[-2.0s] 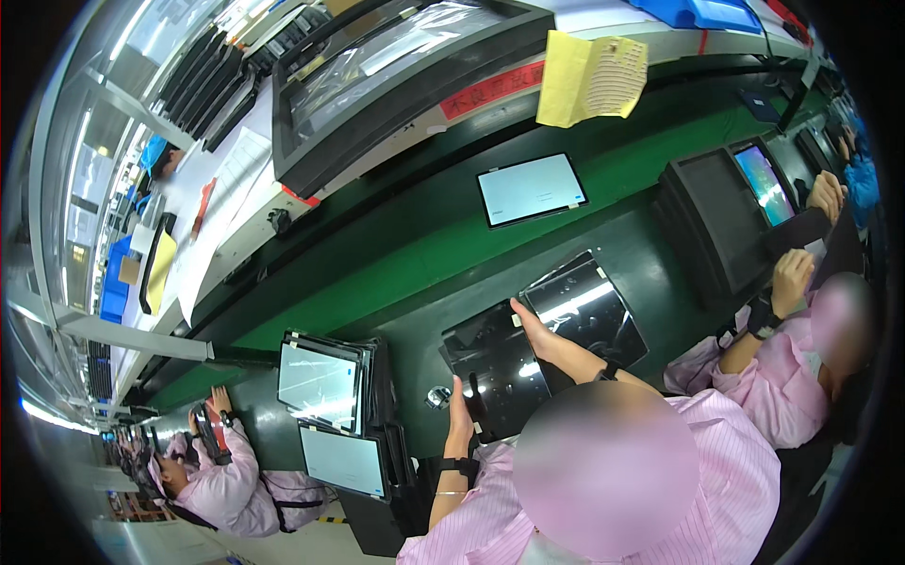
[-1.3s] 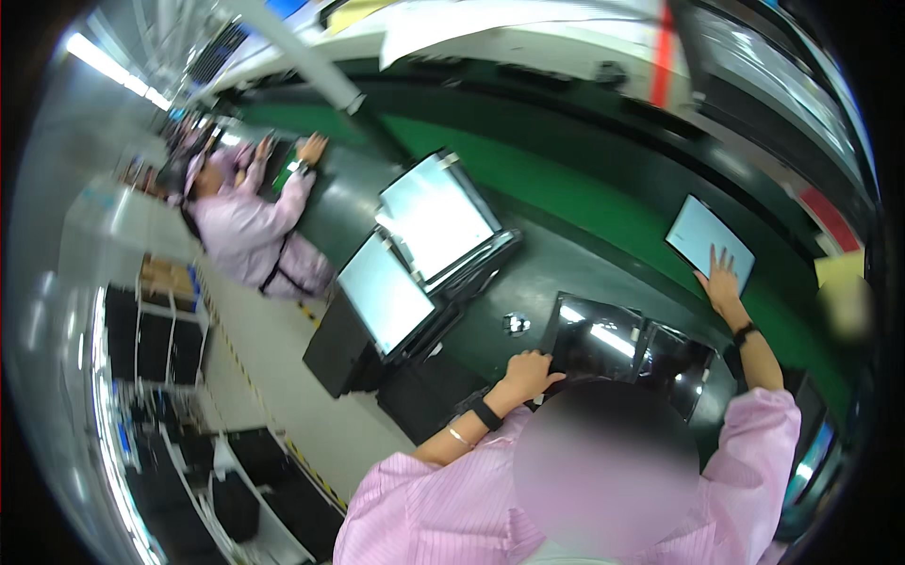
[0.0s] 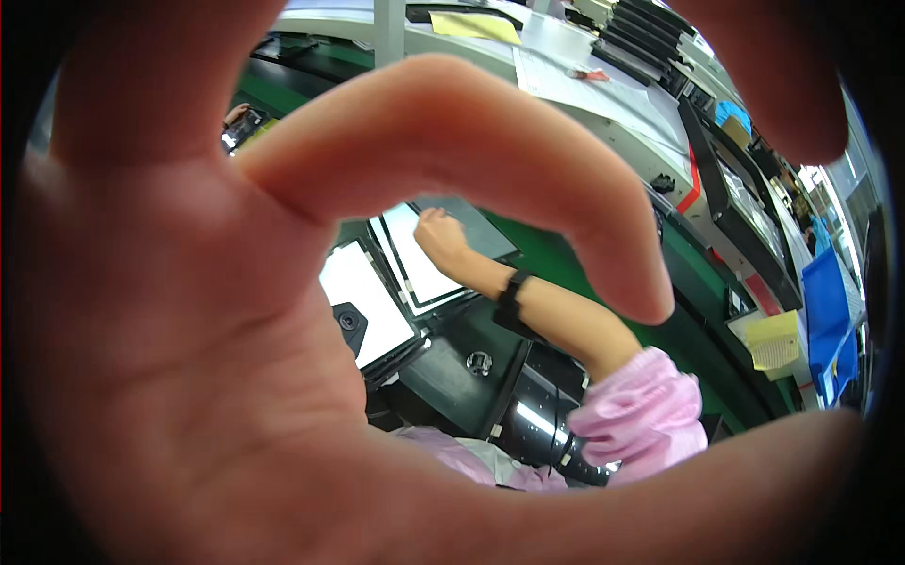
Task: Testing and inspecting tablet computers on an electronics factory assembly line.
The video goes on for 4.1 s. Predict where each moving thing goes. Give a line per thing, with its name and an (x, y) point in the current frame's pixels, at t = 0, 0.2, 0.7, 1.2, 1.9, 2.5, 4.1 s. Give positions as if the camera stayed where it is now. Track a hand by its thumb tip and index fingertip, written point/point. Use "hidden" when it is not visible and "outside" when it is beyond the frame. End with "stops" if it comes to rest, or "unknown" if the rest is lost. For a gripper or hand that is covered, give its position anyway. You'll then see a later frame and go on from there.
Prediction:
tablet with protective film: (539, 420) (539, 420) (539, 420) (539, 420) (539, 420) (539, 420) (600, 403)
tablet with lit screen: (470, 230) (452, 246) (436, 230) stops
left hand: (527, 194)/outside (442, 209)/outside (651, 300)/(654, 264) (746, 351)/(744, 339) (748, 354)/(744, 350) (589, 373)/(587, 364) (581, 350)/(587, 365)
right hand: (433, 231)/(433, 210) (405, 248)/(408, 234) (541, 311)/(541, 307) (741, 375)/(745, 373) (750, 364)/(753, 363) (639, 407)/(638, 409) (663, 415)/(684, 408)

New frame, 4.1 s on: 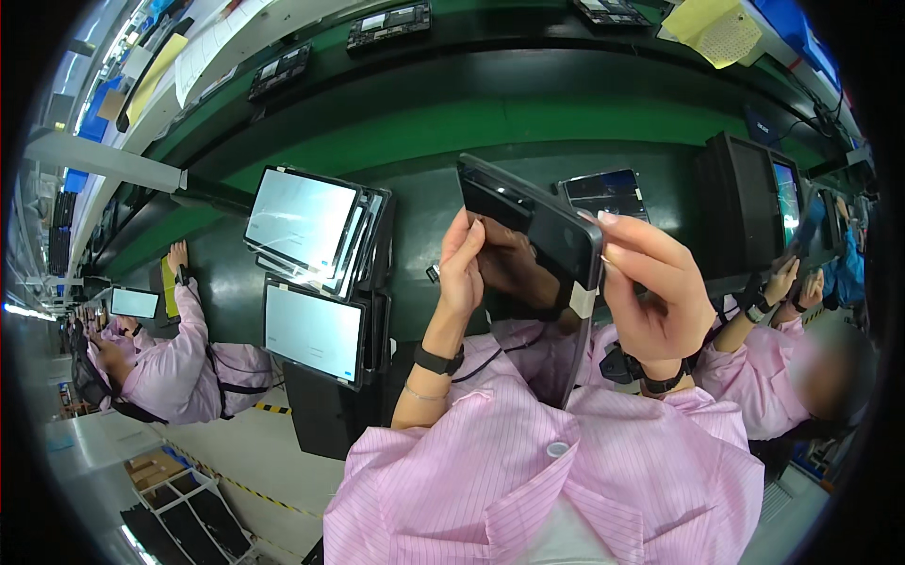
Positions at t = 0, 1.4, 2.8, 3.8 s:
tablet with protective film: (530, 268) (518, 286) (516, 274) (497, 356)
left hand: (471, 219)/(496, 225) (452, 238)/(467, 233) (462, 219)/(476, 200) (428, 356)/(449, 342)
right hand: (600, 262)/(618, 246) (612, 304)/(622, 283) (600, 205)/(546, 173) (501, 266)/(494, 261)

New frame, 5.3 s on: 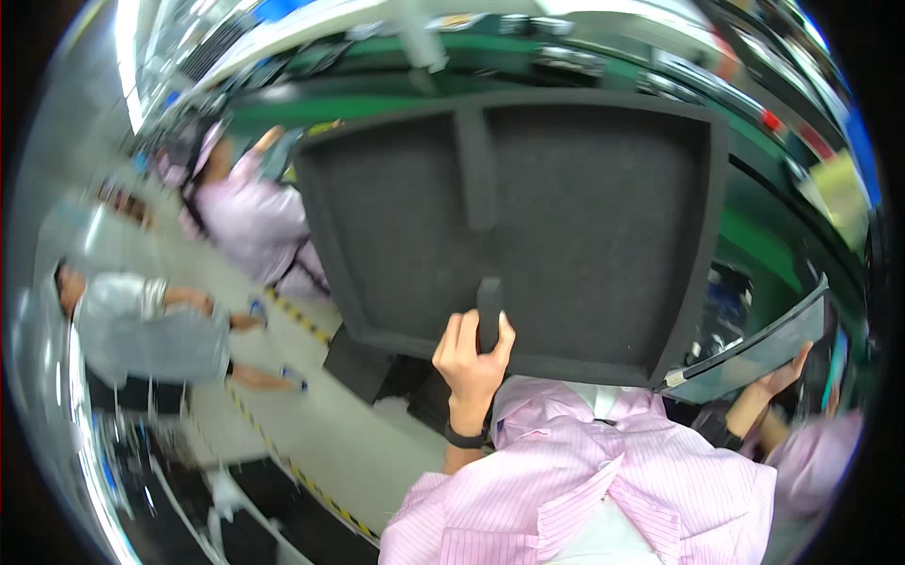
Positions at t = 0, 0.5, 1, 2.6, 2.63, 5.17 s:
tablet with protective film: (756, 353) (740, 370) (678, 270) (794, 112) (797, 105) (783, 44)
black foam tray: (509, 240) (702, 277) (695, 276) (837, 119) (837, 117) (779, 36)
left hand: (497, 319)/(481, 328) (693, 301)/(680, 291) (631, 254)/(609, 242) (788, 203)/(779, 181) (797, 190)/(790, 174) (509, 207)/(496, 202)
right hand: (805, 352)/(799, 330) (787, 373)/(781, 362) (712, 240)/(699, 239) (822, 226)/(840, 203) (835, 214)/(848, 188) unknown

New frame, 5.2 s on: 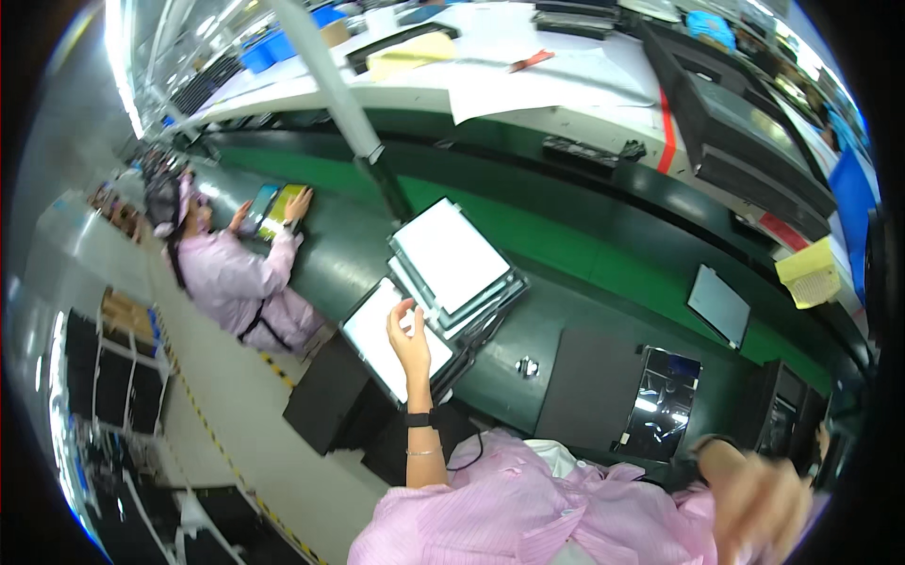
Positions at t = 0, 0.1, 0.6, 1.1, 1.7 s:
tablet with lit screen: (718, 305) (718, 305) (706, 313) (688, 324) (649, 355)
left hand: (420, 309)/(411, 303) (432, 299)/(414, 288) (441, 306)/(421, 290) (475, 311)/(468, 294) (584, 379)/(601, 358)

